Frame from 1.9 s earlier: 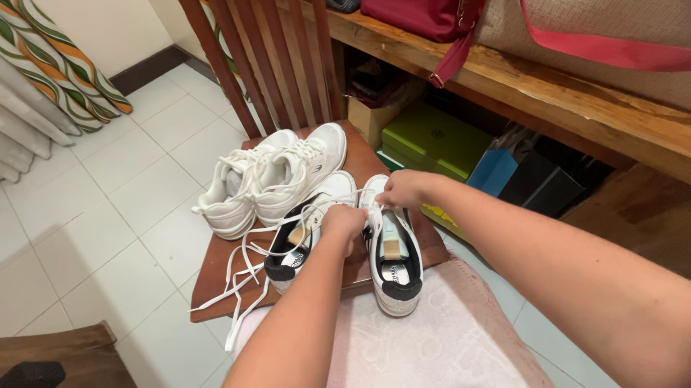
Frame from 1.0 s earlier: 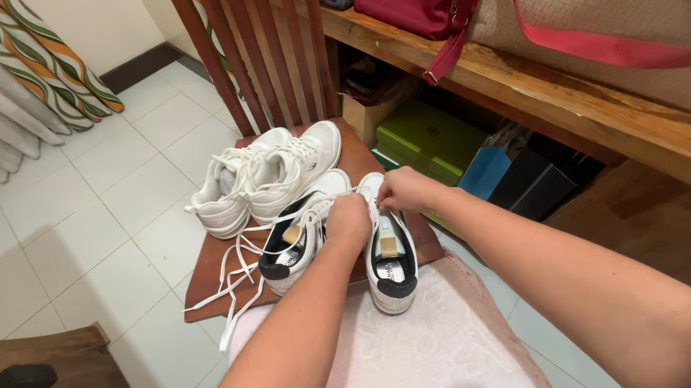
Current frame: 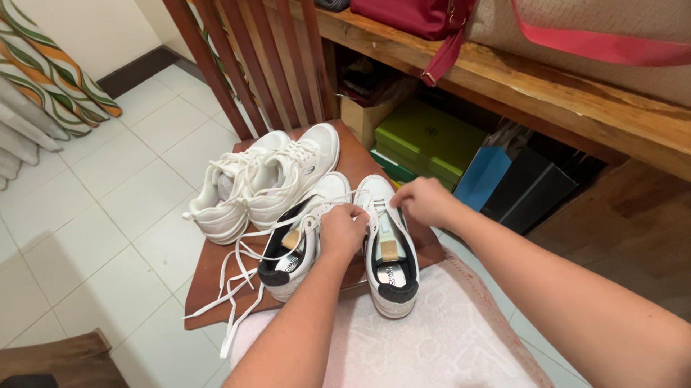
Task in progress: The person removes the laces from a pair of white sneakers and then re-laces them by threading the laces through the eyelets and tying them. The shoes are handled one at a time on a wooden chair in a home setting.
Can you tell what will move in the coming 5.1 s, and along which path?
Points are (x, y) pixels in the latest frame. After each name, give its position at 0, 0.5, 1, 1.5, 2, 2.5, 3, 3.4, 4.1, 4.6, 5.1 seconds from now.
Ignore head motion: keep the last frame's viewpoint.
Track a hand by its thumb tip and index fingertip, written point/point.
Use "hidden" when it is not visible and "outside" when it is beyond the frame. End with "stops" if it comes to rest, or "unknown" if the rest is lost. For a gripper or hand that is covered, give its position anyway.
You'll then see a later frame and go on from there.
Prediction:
white shoelace: (375, 211) (375, 213) (375, 216) (372, 216) (372, 212) (359, 212) (294, 228) (354, 217) (348, 222) (356, 177) (359, 155)
left hand: (365, 216)/(361, 215) (371, 217)/(367, 217) (366, 226)/(367, 224) (367, 221)/(364, 216) (367, 214)/(365, 219) (345, 212)/(351, 215) (202, 245)/(207, 249) (328, 201)/(332, 197) (286, 137)/(285, 131) (329, 116)/(326, 107) (311, 158)/(321, 162)
right hand: (406, 205)/(392, 203) (386, 217)/(384, 213) (391, 225)/(386, 209) (396, 226)/(389, 206) (395, 228)/(380, 212) (406, 223)/(391, 204) (405, 224)/(393, 202) (404, 223)/(392, 202) (382, 211)/(383, 188) (347, 116)/(341, 133) (485, 110)/(475, 113)

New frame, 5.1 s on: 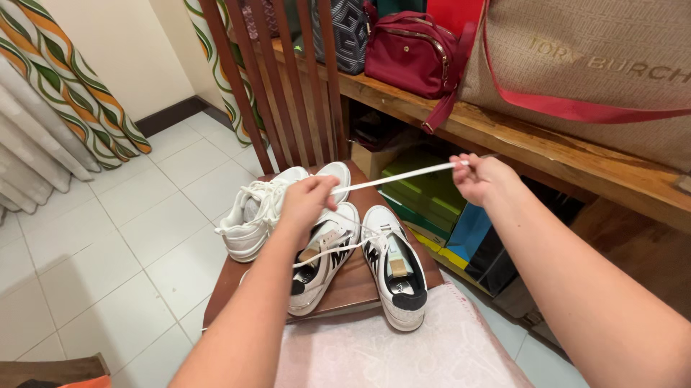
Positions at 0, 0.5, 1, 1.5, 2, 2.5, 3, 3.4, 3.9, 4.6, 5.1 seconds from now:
white shoelace: (367, 184) (388, 211) (365, 236) (348, 245) (354, 249) (353, 247) (354, 251) (373, 251) (405, 240) (387, 235) (403, 235)
left hand: (331, 180)/(338, 185) (356, 183)/(353, 178) (382, 200)/(379, 201) (386, 226)/(383, 230) (392, 229)/(390, 234) (397, 232)/(390, 235) (395, 230)/(390, 233) (396, 237)/(387, 234) (392, 227)/(386, 236) (398, 221)/(390, 233) (398, 220)/(392, 229)
right hand: (470, 154)/(462, 157) (426, 163)/(423, 166) (391, 191)/(386, 196) (401, 236)/(400, 233) (410, 236)/(405, 233) (412, 235)/(406, 233) (408, 229)/(407, 234) (413, 231)/(409, 237) (496, 242)/(490, 246) (412, 230)/(415, 241) (430, 242)/(431, 243)

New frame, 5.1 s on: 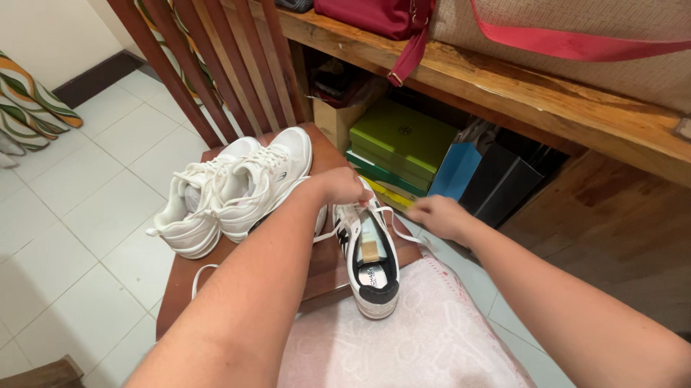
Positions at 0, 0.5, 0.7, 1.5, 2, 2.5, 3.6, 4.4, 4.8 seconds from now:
white shoelace: (378, 210) (361, 207) (358, 210) (366, 211) (363, 214) (369, 213) (395, 184) (387, 175) (396, 205)
left hand: (370, 195)/(364, 206) (362, 177)/(356, 192) (355, 180)/(351, 196) (362, 202)/(353, 206) (368, 235)/(348, 217) (355, 234)/(347, 211) (387, 189)/(382, 182) (331, 210)/(329, 217) (368, 235)/(351, 221)
right hand: (409, 214)/(410, 215) (387, 209)/(387, 214) (400, 206)/(397, 209) (395, 206)/(397, 211) (375, 211)/(390, 223) (385, 209)/(392, 215) (398, 164)/(381, 172) (535, 67)/(535, 62) (421, 142)/(423, 146)

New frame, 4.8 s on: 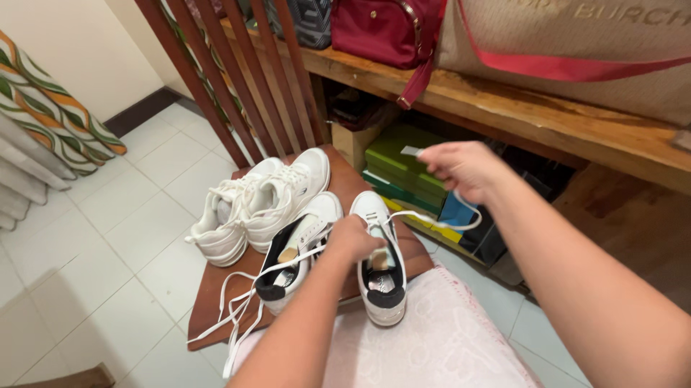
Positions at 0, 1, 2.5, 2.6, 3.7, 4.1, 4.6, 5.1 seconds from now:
white shoelace: (405, 214) (360, 227) (359, 228) (359, 228) (357, 230) (362, 228) (343, 230) (331, 244)
left hand: (380, 243)/(364, 230) (352, 240)/(353, 232) (352, 238)/(351, 230) (354, 239)/(353, 232) (363, 250)/(357, 238) (356, 227)/(351, 229) (306, 222)/(301, 223) (218, 250)/(212, 250)
right hand: (426, 157)/(428, 160) (370, 230)/(373, 229) (367, 232)/(372, 232) (368, 233)/(373, 233) (366, 236)/(370, 235) (364, 233)/(370, 237) (367, 230)/(371, 238) (371, 229)/(377, 236)

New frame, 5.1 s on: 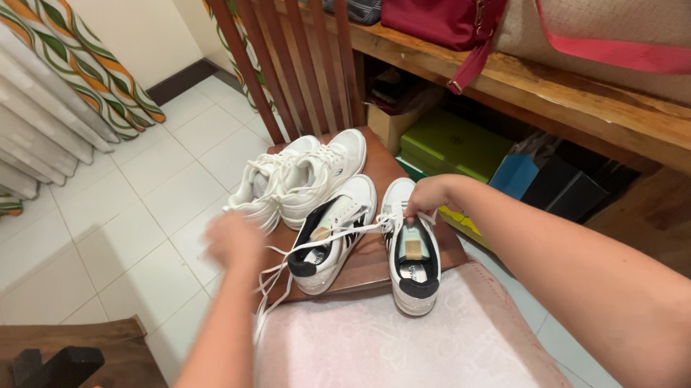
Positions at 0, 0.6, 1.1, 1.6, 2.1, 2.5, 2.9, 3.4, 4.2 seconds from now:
white shoelace: (362, 227) (405, 205) (402, 209) (382, 218) (381, 222) (397, 213) (394, 214) (395, 214) (390, 223)
left hand: (250, 223)/(244, 222) (386, 216)/(383, 214) (393, 219)/(377, 212) (344, 214)/(334, 201) (356, 222)/(357, 214) (385, 221)/(376, 217) (381, 223)/(371, 222) (389, 224)/(376, 218) (379, 230)/(371, 230)
right hand: (404, 216)/(409, 223) (408, 171)/(411, 189) (406, 212)/(417, 177) (416, 221)/(419, 204) (412, 221)/(415, 211) (415, 222)/(414, 210) stops

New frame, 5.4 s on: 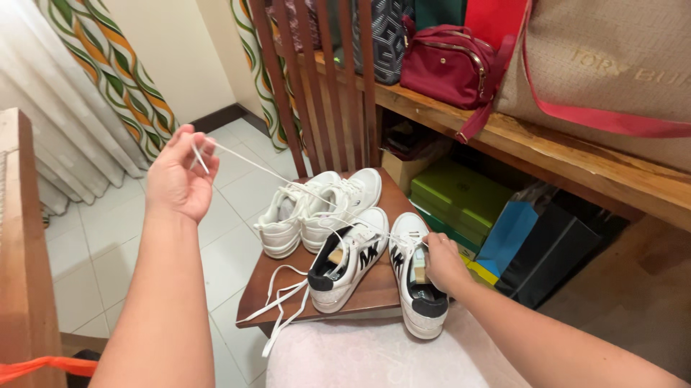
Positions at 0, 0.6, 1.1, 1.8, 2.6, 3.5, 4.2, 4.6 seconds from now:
white shoelace: (329, 206) (364, 232) (408, 239) (370, 253) (375, 260) (375, 251) (396, 253) (422, 244)
left hand: (188, 136)/(188, 131) (276, 148)/(281, 126) (412, 220)/(404, 217) (423, 245)/(420, 242) (430, 248)/(420, 242) (423, 243)/(409, 242) (431, 238)/(422, 242) (422, 233)/(410, 241)
right hand: (427, 255)/(425, 241) (422, 253)/(429, 243) (427, 252)/(429, 246) (434, 248)/(427, 245) (441, 248)/(432, 244) (430, 244)/(426, 244) (443, 243)/(436, 249) (481, 249)/(473, 256)

